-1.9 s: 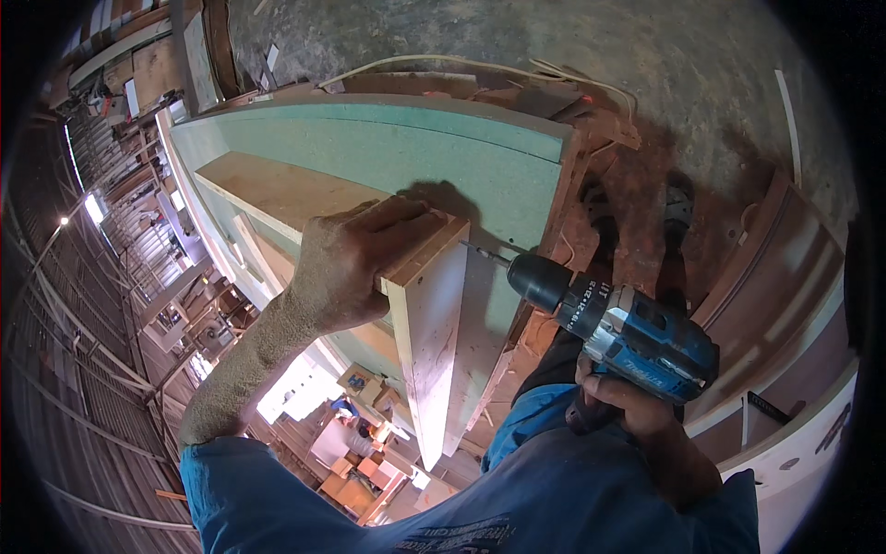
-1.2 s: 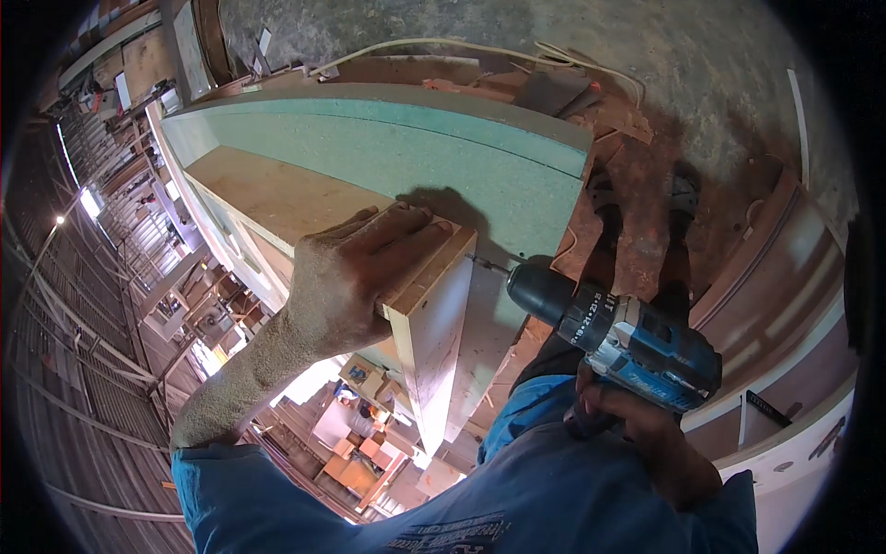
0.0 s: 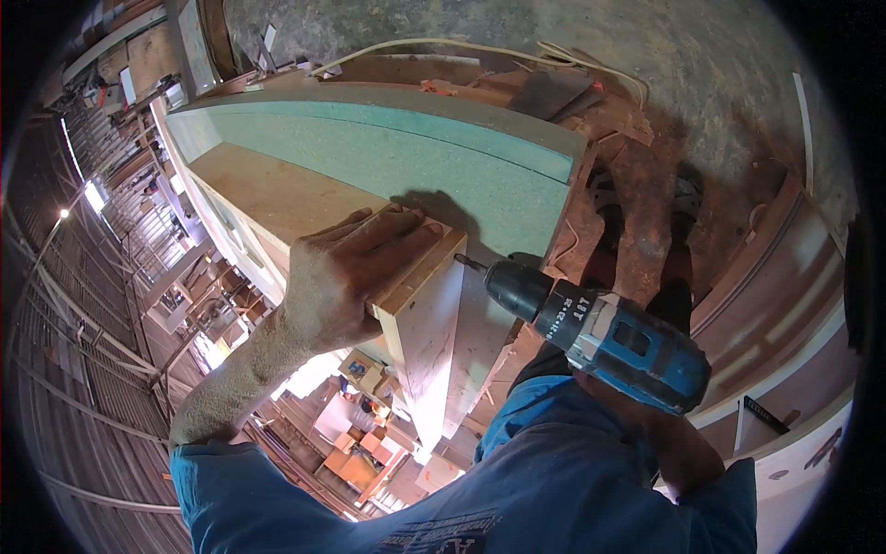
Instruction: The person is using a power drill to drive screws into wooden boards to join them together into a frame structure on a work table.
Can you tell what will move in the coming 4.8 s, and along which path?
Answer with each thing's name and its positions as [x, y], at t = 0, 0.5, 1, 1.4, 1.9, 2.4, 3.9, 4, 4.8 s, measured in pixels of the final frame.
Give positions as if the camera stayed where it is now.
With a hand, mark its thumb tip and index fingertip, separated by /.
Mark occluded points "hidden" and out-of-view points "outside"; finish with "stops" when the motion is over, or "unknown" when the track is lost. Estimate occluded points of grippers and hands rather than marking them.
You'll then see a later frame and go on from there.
blue cordless drill: [612, 339] [649, 274] [809, 332] [799, 324] [805, 285] [767, 217] [349, 59] [352, 58] [369, 54]
left hand: [409, 284]/[435, 229] [379, 248]/[412, 210] [410, 231]/[402, 198] [457, 226]/[458, 200] [499, 371]/[500, 357] [443, 344]/[440, 344] [391, 399]/[381, 403] [389, 394]/[379, 397] [378, 314]/[369, 320]
right hand: [589, 361]/[572, 349] [623, 336]/[627, 300] [787, 366]/[798, 344] [776, 367]/[783, 349] [778, 343]/[787, 318] [709, 332]/[709, 287] [337, 145]/[344, 123] [337, 142]/[345, 120] [345, 118]/[360, 105]

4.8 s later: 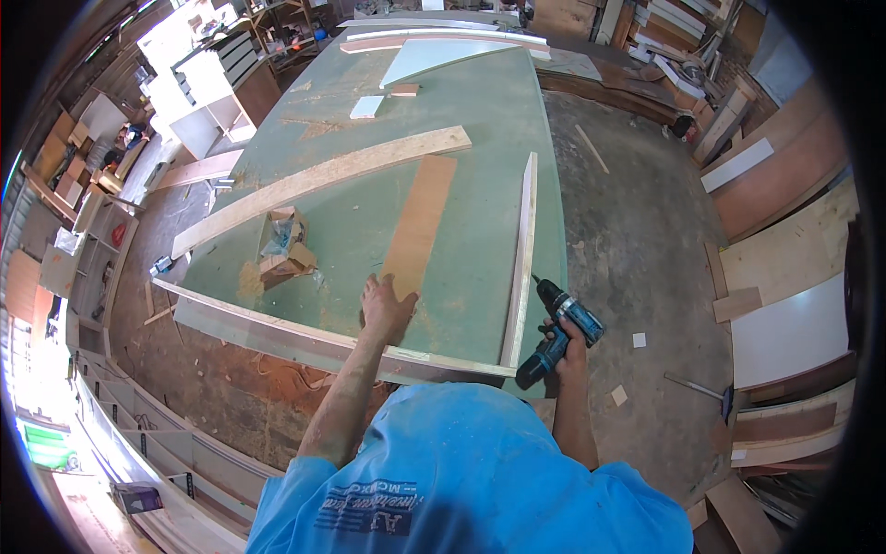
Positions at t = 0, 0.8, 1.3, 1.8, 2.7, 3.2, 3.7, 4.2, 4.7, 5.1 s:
blue cordless drill: [573, 317] [579, 321] [619, 307] [490, 254] [456, 269] [446, 263] stops
short brown board with white face: [418, 229] [411, 221] [370, 222] [332, 211] [378, 197] [500, 248] [492, 219] [479, 196] [492, 181] [492, 181]
long pale plywood plank: [310, 180] [310, 180] [310, 180] [310, 180] [310, 180] [310, 180] [310, 180] [310, 180] [310, 180] [289, 200]
left hand: [416, 297]/[388, 276] [410, 259]/[417, 259] [347, 261]/[370, 261] [303, 274]/[334, 264] [366, 291]/[368, 250] [483, 327]/[454, 279] [428, 326]/[418, 315] [302, 359]/[303, 360] [231, 309]/[241, 322] [241, 310]/[254, 329]
right hand: [562, 318]/[557, 314] [563, 323]/[560, 323] [592, 308]/[590, 301] [455, 260]/[455, 259] [423, 261]/[428, 254] [508, 281]/[507, 268] [507, 227]/[499, 223] [485, 205]/[484, 202] [379, 191]/[384, 166] [339, 196]/[323, 166]

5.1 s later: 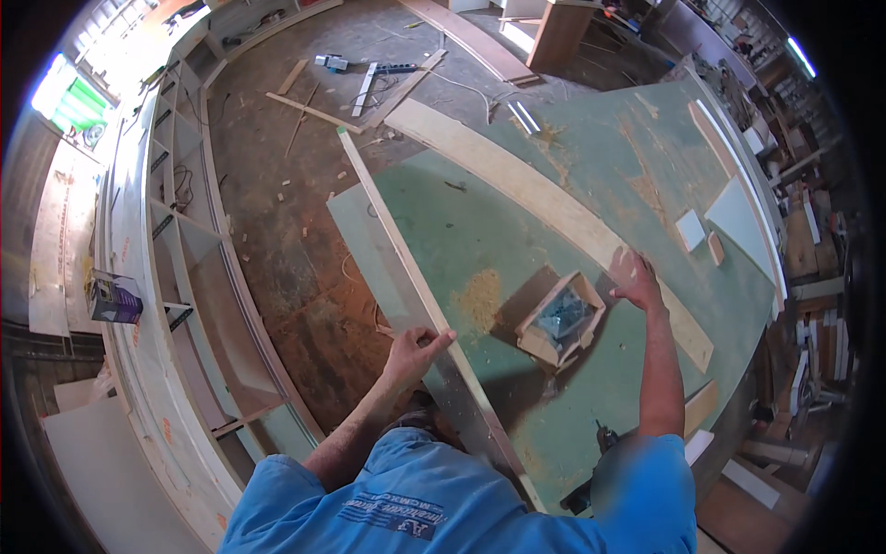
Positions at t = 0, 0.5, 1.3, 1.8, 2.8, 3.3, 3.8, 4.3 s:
long pale plywood plank: [561, 211] [560, 207] [568, 300] [509, 359] [502, 350] [528, 403] [541, 422] [537, 420]
left hand: [451, 334]/[437, 348] [456, 338]/[438, 350] [483, 293]/[484, 289] [440, 277]/[440, 278] [409, 226]/[388, 200] [467, 398]/[538, 376] [480, 397]/[547, 387] [478, 400]/[549, 386]
right hand: [614, 294]/[631, 249] [616, 283]/[628, 235] [603, 428]/[644, 386] [513, 463]/[564, 444] [499, 422]/[541, 398] [490, 424]/[548, 406] [581, 553]/outside [576, 547]/[580, 547]

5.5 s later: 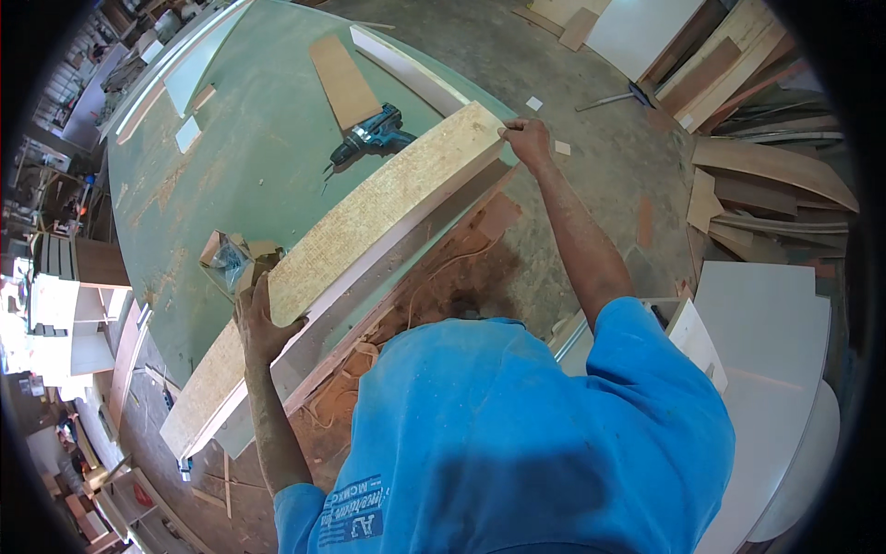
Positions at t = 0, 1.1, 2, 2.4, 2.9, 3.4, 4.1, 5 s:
long pale plywood plank: [327, 249] [324, 248] [319, 257] [320, 265] [327, 270] [332, 266] [325, 273] [324, 279]
left hand: [303, 324]/[266, 272] [426, 222]/[390, 166] [474, 168]/[455, 124] [471, 171]/[459, 123] [477, 169]/[459, 126] [478, 164]/[459, 123] [488, 158]/[465, 119] [321, 196]/[318, 191]
right hand: [499, 131]/[504, 123] [499, 129]/[503, 125] [505, 153]/[493, 142] [509, 160]/[496, 143] [491, 135]/[494, 145] [496, 139]/[492, 140] [498, 140]/[495, 140] [506, 137]/[504, 139]

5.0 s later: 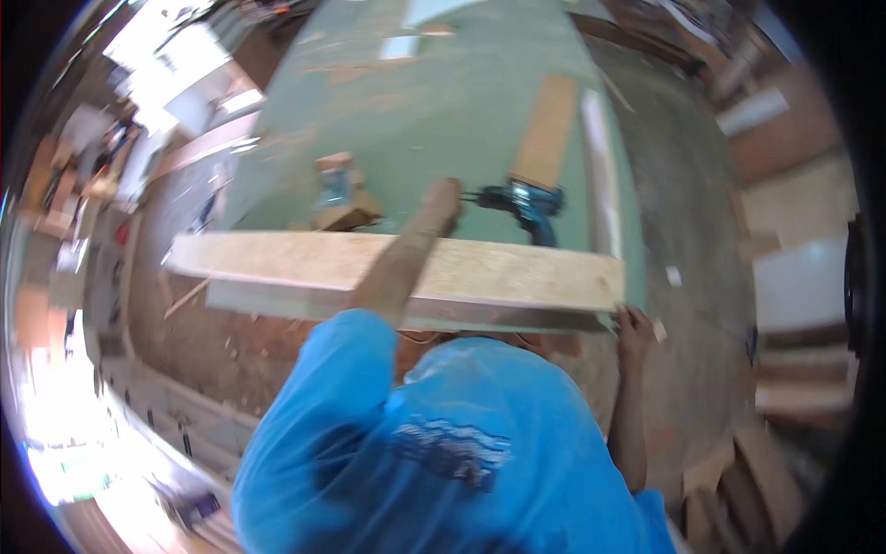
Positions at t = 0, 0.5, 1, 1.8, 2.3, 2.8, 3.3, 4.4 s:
blue cordless drill: [527, 202] [527, 202] [527, 202] [539, 195] [721, 205] [661, 347] [642, 331] [653, 327]
left hand: [450, 205]/[452, 199] [572, 265]/[572, 262] [579, 289]/[581, 275] [595, 278]/[594, 270] [582, 267]/[585, 259] [570, 250]/[573, 245] [566, 245]/[569, 239] [573, 255]/[569, 240]
right hand: [620, 307]/[617, 306] [621, 306]/[621, 304] [607, 237]/[618, 221] [553, 197]/[560, 200] [707, 264]/[712, 226] [637, 356]/[639, 344] [611, 350]/[618, 321] [627, 345]/[630, 315]

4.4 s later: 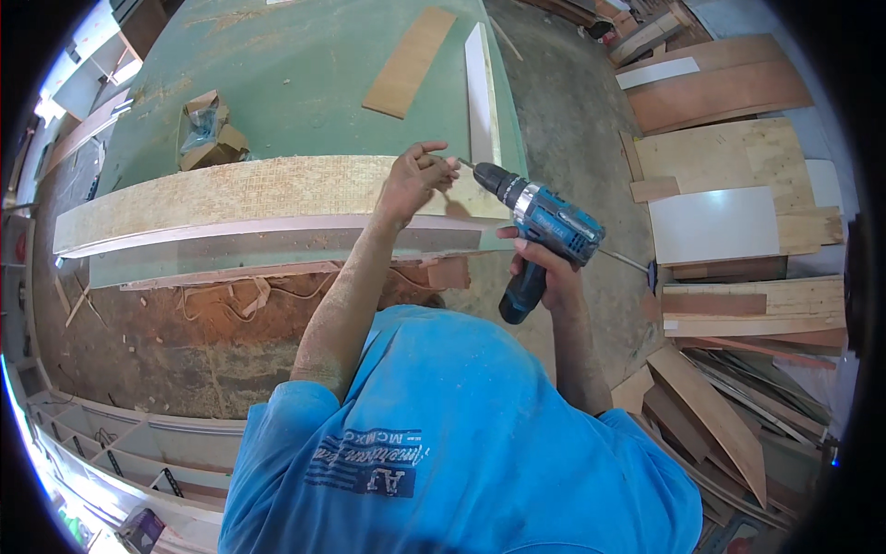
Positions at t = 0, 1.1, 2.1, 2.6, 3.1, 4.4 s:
blue cordless drill: [548, 222] [608, 233] [593, 217] [578, 184] [571, 172] [588, 250]
long pale plywood plank: [280, 188] [295, 188] [298, 188] [307, 193] [312, 203] [310, 222]
small metal screw: [455, 159] [510, 211] [503, 214] [501, 210] [494, 208] [498, 222]
left hand: [450, 161]/[446, 151] [483, 225]/[481, 174] [485, 225]/[482, 173] [487, 227]/[486, 175] [488, 231]/[488, 178] [489, 233]/[498, 201]
right hand: [521, 245]/[519, 216] [587, 268]/[585, 247] [583, 260]/[577, 237] [587, 241]/[579, 227] [585, 235]/[581, 227] [585, 299]/[578, 277]

